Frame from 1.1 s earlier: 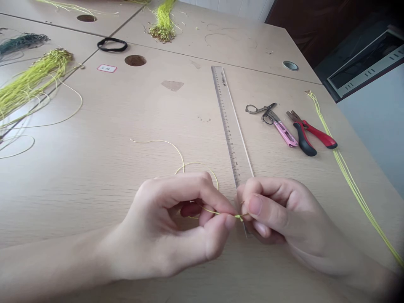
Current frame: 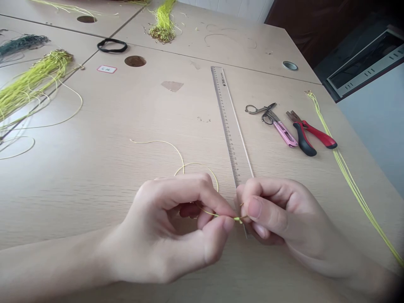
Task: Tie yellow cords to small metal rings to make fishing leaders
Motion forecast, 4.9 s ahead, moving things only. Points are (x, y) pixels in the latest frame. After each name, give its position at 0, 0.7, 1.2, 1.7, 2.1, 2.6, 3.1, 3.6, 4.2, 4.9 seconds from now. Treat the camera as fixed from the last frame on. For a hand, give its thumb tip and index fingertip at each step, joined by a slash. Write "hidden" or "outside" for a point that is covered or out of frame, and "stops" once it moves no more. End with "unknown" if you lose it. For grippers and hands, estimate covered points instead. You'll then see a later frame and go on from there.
left hand: (223, 217)/(230, 234) (226, 217)/(231, 233) (226, 217)/(230, 234) (226, 222)/(227, 238) (225, 221)/(228, 238) (225, 220)/(223, 236) (225, 220)/(221, 238) (226, 223)/(221, 241) (227, 222)/(222, 238) (227, 223)/(225, 239)
right hand: (238, 199)/(252, 230) (239, 203)/(255, 232) (239, 204)/(247, 230) (235, 215)/(255, 239) (240, 218)/(251, 236) (244, 218)/(250, 233) (248, 217)/(249, 232) (244, 223)/(244, 241) (256, 231)/(249, 234) (255, 244)/(249, 253)

